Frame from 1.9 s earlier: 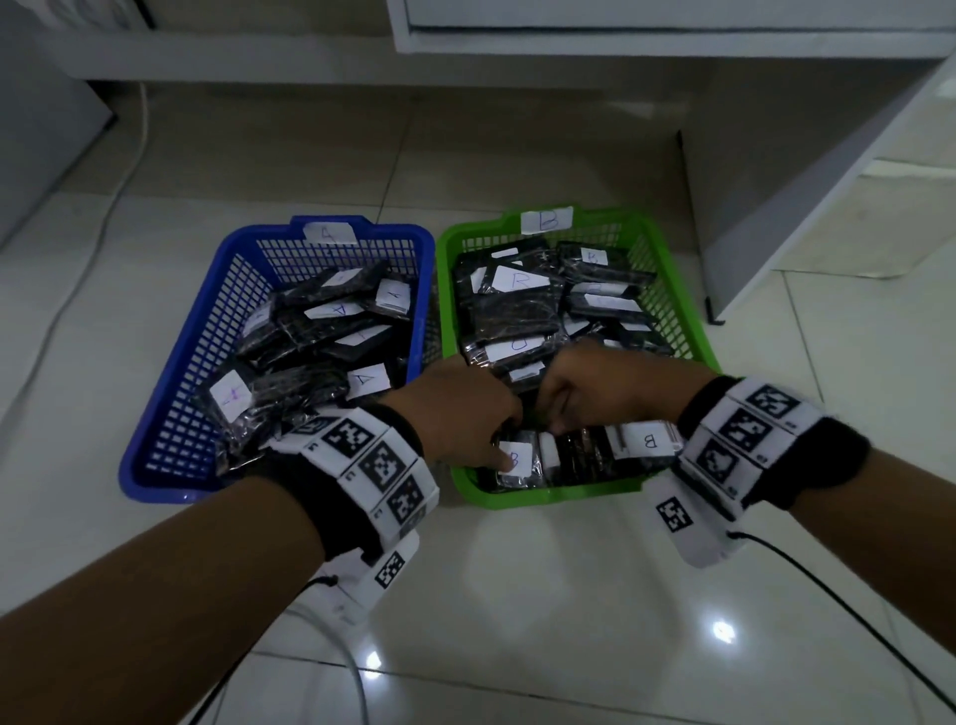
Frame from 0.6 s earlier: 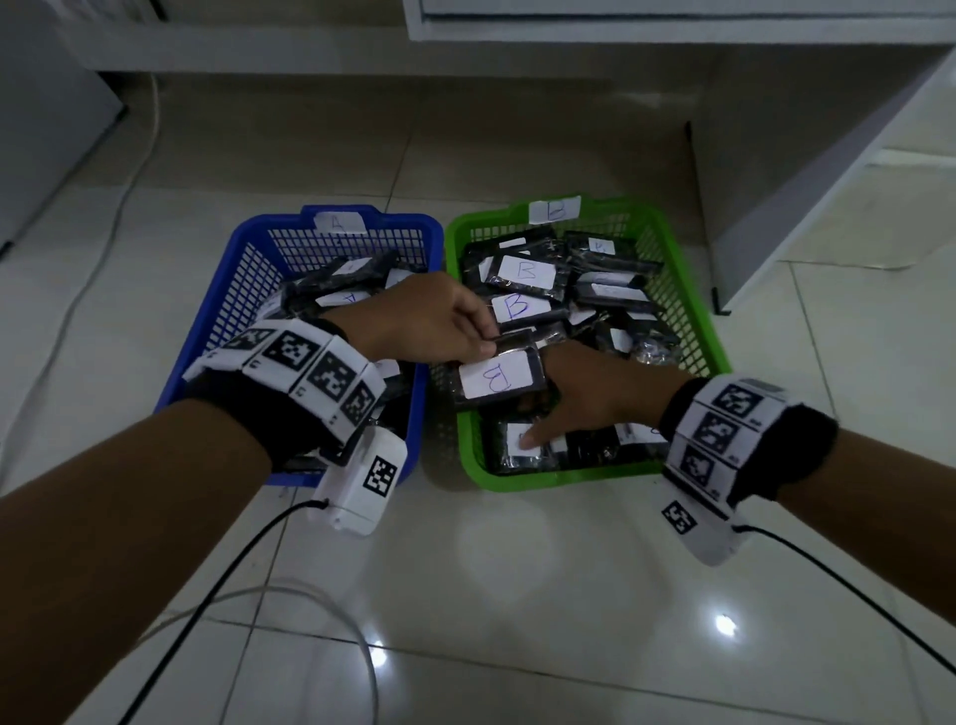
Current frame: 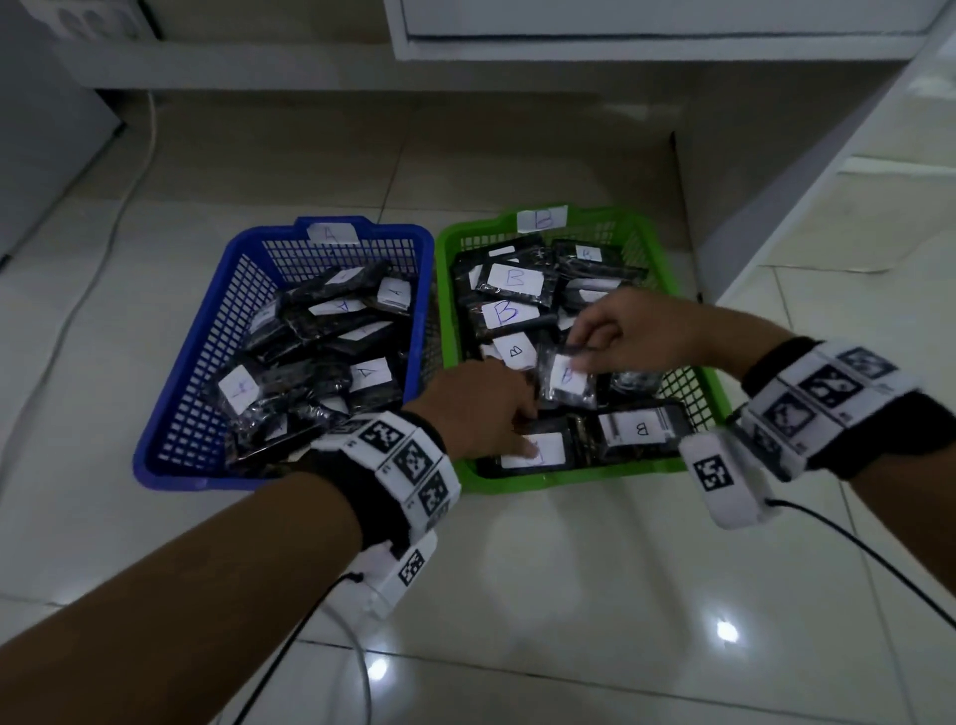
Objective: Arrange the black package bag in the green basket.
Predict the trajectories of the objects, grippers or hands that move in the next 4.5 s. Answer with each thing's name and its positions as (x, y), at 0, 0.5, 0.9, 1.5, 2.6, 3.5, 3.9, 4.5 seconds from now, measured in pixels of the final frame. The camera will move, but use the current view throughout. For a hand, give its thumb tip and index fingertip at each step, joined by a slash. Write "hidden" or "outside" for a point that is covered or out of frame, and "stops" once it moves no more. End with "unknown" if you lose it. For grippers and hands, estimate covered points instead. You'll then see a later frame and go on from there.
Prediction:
small shiny black package labeled B: (568, 378) (554, 416) (540, 440) (538, 445) (566, 429) stops
long black package labeled B: hidden hidden hidden hidden (537, 384) (539, 403) stops
small crinkled black package labeled B: (635, 381) (635, 381) (635, 381) (635, 381) (635, 381) (635, 381) (626, 361) (608, 355)
left hand: (540, 447)/(527, 425) (510, 396)/(523, 360) (505, 401)/(506, 375) (508, 399)/(511, 372) (505, 362)/(511, 357) (508, 413)/(516, 385) (506, 412)/(515, 386) (526, 397)/(519, 385)
right hand: (571, 365)/(572, 355) (555, 404)/(556, 402) (540, 428)/(542, 418) (538, 442)/(535, 419) (632, 319)/(628, 298) (591, 349)/(605, 320) (628, 388)/(602, 335) (627, 363)/(625, 342)

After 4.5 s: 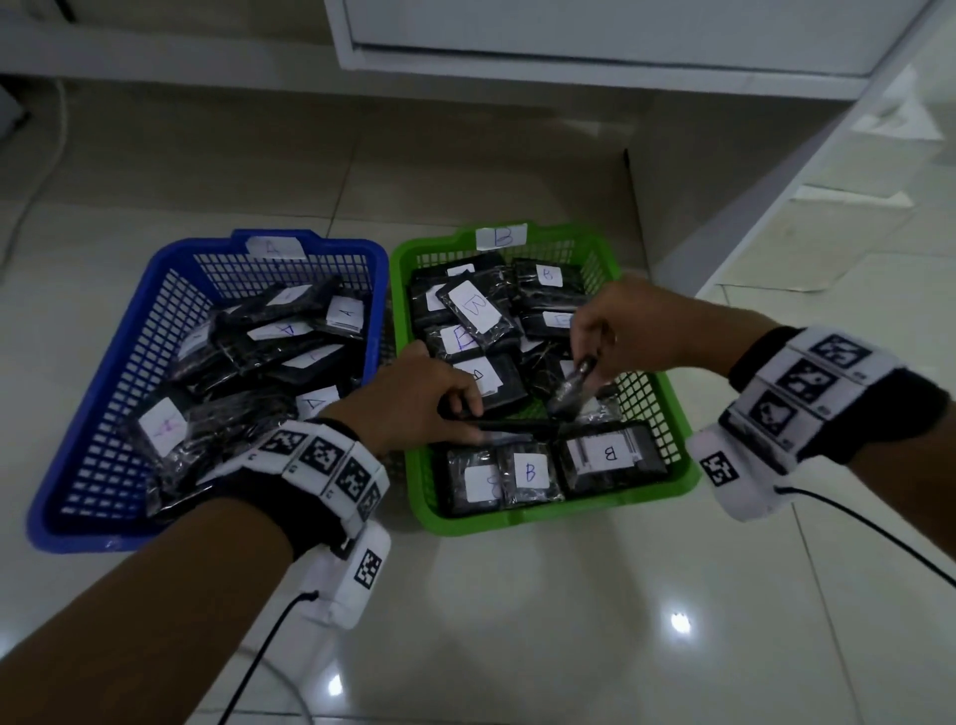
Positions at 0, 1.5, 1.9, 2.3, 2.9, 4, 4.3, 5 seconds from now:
small shiny black package labeled B: (529, 472) (529, 472) (529, 472) (551, 472) (542, 471) stops
long black package labeled B: (505, 429) (506, 422) (505, 424) (501, 426) (495, 428) (430, 340) (407, 338) (397, 324)
small crinkled black package labeled B: (574, 387) (589, 408) (588, 411) stops
black package with white B label: (488, 380) (488, 380) (488, 380) (488, 380) (488, 380) (473, 384) (473, 396) (478, 393)
left hand: (489, 427)/(481, 413) (478, 448)/(466, 436) (479, 449)/(464, 438) (484, 477)/(485, 439) (475, 406)/(491, 399) (413, 321)/(427, 312) (385, 305)/(404, 302) (376, 293)/(395, 288)
right hand: (590, 390)/(588, 368) (590, 403)/(591, 394) (586, 467)/(568, 438) (542, 476)/(518, 441) (570, 419)/(570, 403) (503, 409)/(499, 364) (520, 434)/(468, 370) (494, 421)/(455, 399)

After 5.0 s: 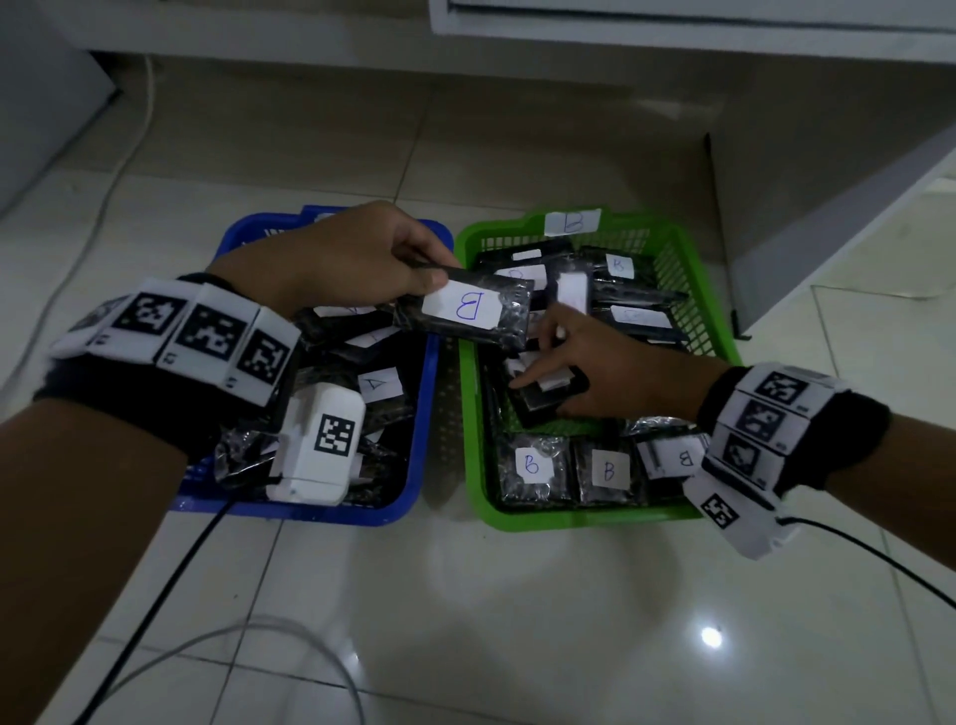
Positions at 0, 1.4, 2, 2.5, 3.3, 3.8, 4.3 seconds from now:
long black package labeled B: (468, 308) (474, 278) (491, 260) (493, 274) (483, 297) (592, 357) (603, 372)
flat black package labeled B: (571, 292) (571, 292) (578, 313) (541, 352) (551, 342) (671, 318) (683, 318)
black package with white B label: (545, 386) (509, 397) (541, 406) stops
left hand: (448, 274)/(466, 271) (442, 261)/(453, 245) (454, 262)/(469, 232) (459, 278)/(468, 253) (457, 299)/(470, 280) (585, 350)/(594, 298) (596, 373)/(600, 331)
right hand: (554, 416)/(516, 390) (504, 410)/(485, 404) (607, 321)/(627, 316) (573, 361)/(588, 361) (587, 357)/(598, 352) (676, 324)/(670, 303) (698, 343)/(706, 308)

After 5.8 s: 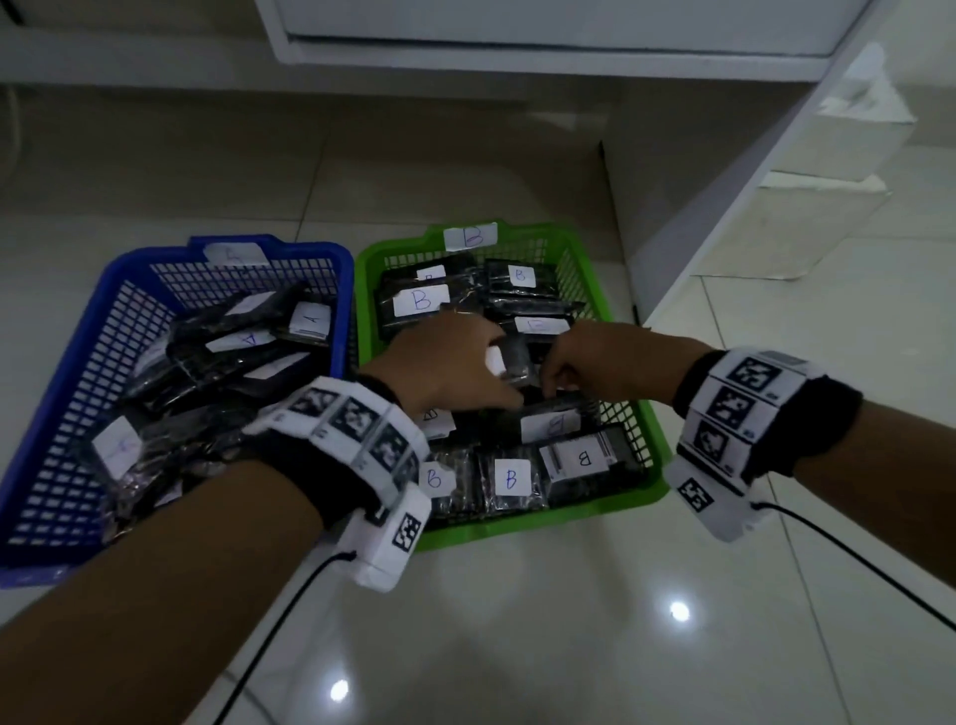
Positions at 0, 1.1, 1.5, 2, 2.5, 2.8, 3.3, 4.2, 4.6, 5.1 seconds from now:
long black package labeled B: (508, 360) (477, 341) (480, 348) (473, 380) (512, 401) (549, 409) stops
small crinkled black package labeled B: (553, 423) hidden hidden hidden (565, 341) (557, 327) (557, 326) (561, 314) (558, 318) (556, 327)
left hand: (526, 402)/(508, 371) (447, 358)/(439, 321) (450, 362)/(450, 329) (433, 383)/(439, 357) (485, 400)/(492, 356) (522, 406)/(520, 372) (548, 416)/(535, 377) (544, 378)/(554, 355) (537, 392)/(534, 370) (540, 414)/(551, 386)
right hand: (573, 376)/(545, 396) (533, 406)/(513, 415) (542, 429)/(518, 420) (557, 386)/(565, 393) (567, 370)/(551, 335) (568, 344)/(567, 307) (564, 350)/(570, 312) (567, 333)/(581, 300) (562, 335)/(582, 305) (568, 346)/(583, 317)

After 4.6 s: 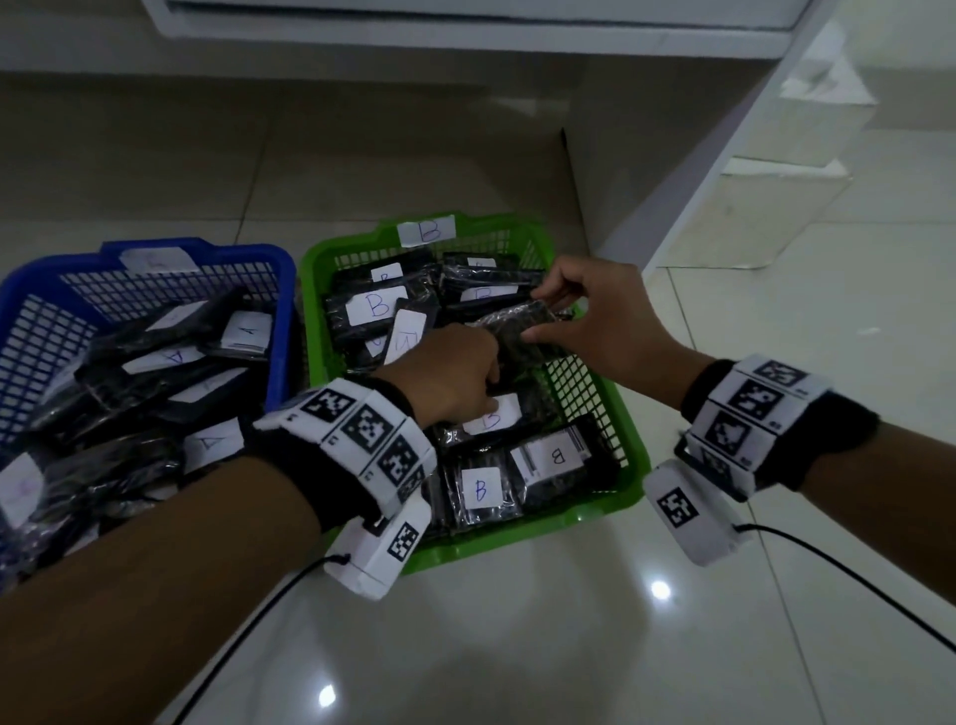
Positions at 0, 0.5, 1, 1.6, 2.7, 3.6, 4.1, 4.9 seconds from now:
small crinkled black package labeled B: (517, 321) (517, 331) (530, 363) (421, 432) (371, 399) (426, 406) stops
slim black package labeled B: (406, 335) (406, 335) (406, 335) (406, 335) (406, 335) (413, 353) (491, 368) hidden
left hand: (500, 400)/(497, 375) (503, 422)/(515, 391) (497, 426)/(501, 413) (455, 390)/(455, 366) (368, 382)/(393, 363) (426, 352)/(412, 311) (479, 367)/(463, 350) (497, 415)/(488, 395)
right hand: (523, 338)/(542, 306) (529, 350)/(544, 320) (544, 376)/(568, 359) (518, 423)/(521, 419) (479, 351)/(466, 335) (526, 399)/(506, 380) (544, 358)/(528, 335) (542, 364)/(531, 341)

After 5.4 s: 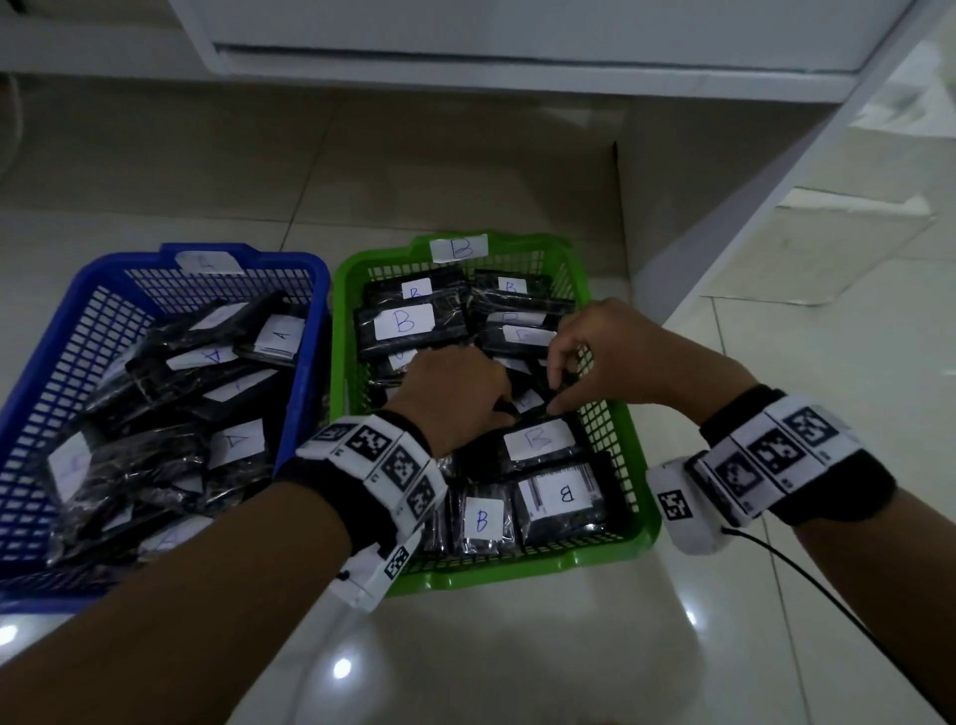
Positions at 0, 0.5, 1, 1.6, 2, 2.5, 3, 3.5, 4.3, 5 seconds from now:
slim black package labeled B: hidden hidden (545, 366) (541, 376) (543, 434) (541, 443) stops
black package with white B label: (524, 336) (524, 336) (524, 336) (524, 336) (524, 336) (524, 336) (525, 344) (494, 342) (425, 355) (473, 363)
left hand: (521, 414)/(511, 397) (511, 415)/(499, 397) (498, 411)/(475, 403) (479, 411)/(477, 398) (494, 445)/(496, 426) (522, 409)/(504, 409) (512, 336)/(480, 328) (453, 348)/(461, 328) (414, 338)/(393, 322) (462, 376)/(486, 363)
right hand: (551, 416)/(553, 391) (552, 467)/(552, 424) (561, 359)/(552, 342) (551, 364)/(546, 356) (546, 420)/(542, 408) (540, 386)/(549, 374) (536, 410)/(533, 343) (555, 379)/(557, 341) (541, 362)/(552, 341) (530, 402)/(527, 397)

